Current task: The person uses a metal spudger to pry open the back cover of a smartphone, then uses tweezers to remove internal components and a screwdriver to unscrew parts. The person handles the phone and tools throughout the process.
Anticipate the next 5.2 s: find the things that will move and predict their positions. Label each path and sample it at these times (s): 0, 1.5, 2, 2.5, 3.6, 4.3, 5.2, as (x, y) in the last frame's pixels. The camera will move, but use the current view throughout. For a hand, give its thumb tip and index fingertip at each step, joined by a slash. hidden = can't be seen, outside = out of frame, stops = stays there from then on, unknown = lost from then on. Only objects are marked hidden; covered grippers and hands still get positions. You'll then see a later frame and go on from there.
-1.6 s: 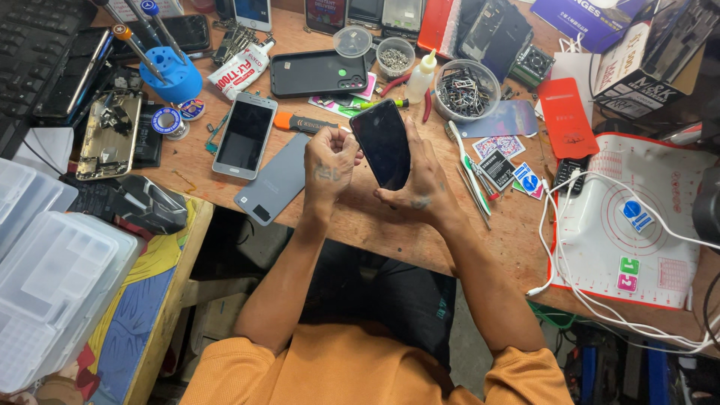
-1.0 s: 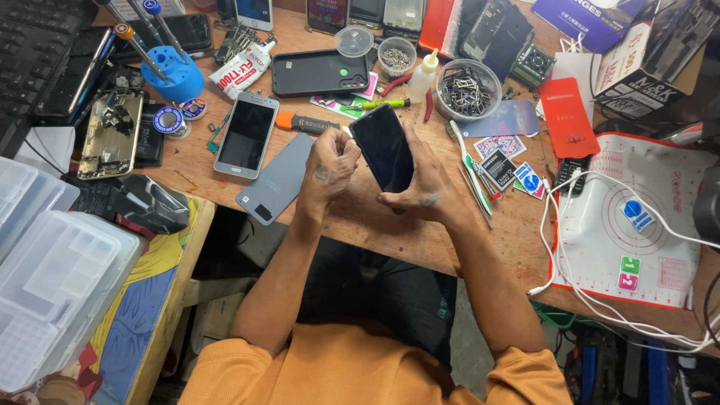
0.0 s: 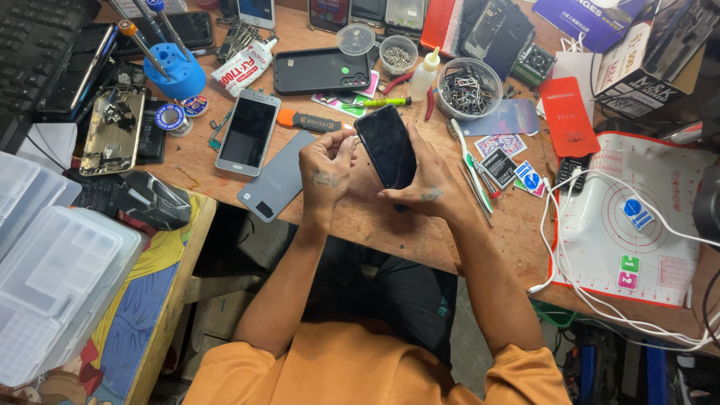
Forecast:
black smartphone with exposed back: (386, 149) (393, 150) (398, 180) (388, 190) (382, 192) stops
red-handled precision screwdriver: (484, 178) (484, 178) (484, 178) (497, 182) (472, 145) (433, 145) (428, 147)
left hand: (353, 136)/(355, 130) (331, 154)/(333, 147) (389, 170)/(388, 159) (382, 174)/(381, 153) (405, 223)/(387, 166) (412, 215)/(398, 164) (411, 215)/(399, 163)
right hand: (382, 199)/(413, 122) (389, 191)/(406, 131) (411, 186)/(391, 188) (487, 178)/(494, 168) (470, 139)/(474, 138) (427, 143)/(439, 116) (422, 149)/(425, 120)

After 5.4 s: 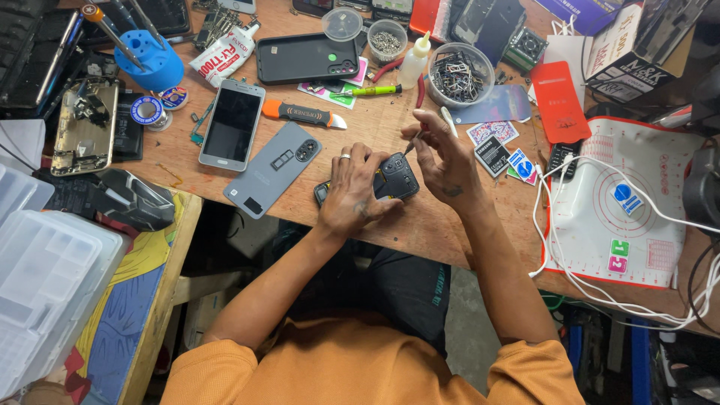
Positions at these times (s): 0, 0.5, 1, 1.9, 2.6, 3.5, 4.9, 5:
red-handled precision screwdriver: (416, 138) (416, 141) (416, 141) (417, 140) (418, 140) (422, 137) (431, 139) (430, 140)
left hand: (402, 207)/(386, 155) (403, 208)/(385, 153) (403, 208)/(386, 155) (407, 209)/(385, 156) (407, 209)/(385, 156) (410, 213)/(388, 157) (409, 158)/(407, 152) (406, 163)/(406, 154)
right hand: (413, 143)/(417, 112) (408, 145)/(415, 115) (407, 147)/(410, 121) (408, 143)/(413, 118) (411, 142)/(420, 114) (415, 141)/(425, 107) (424, 141)/(440, 113) (424, 142)/(440, 114)

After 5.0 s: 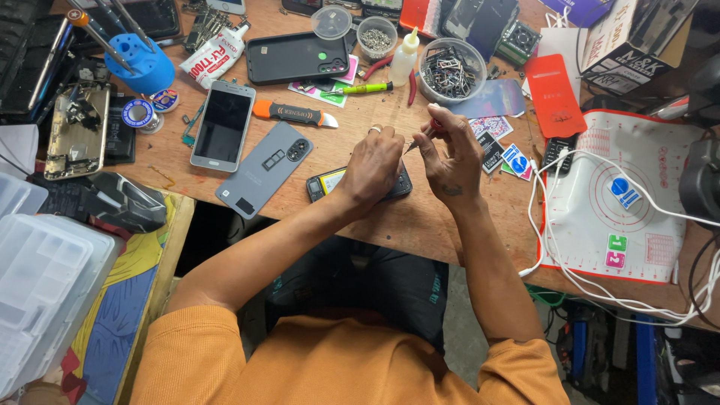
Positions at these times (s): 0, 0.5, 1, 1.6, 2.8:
left hand: (399, 158)/(398, 149) (399, 153)/(398, 148) (397, 157)/(399, 138) (396, 158)/(396, 143) (384, 157)/(392, 146)

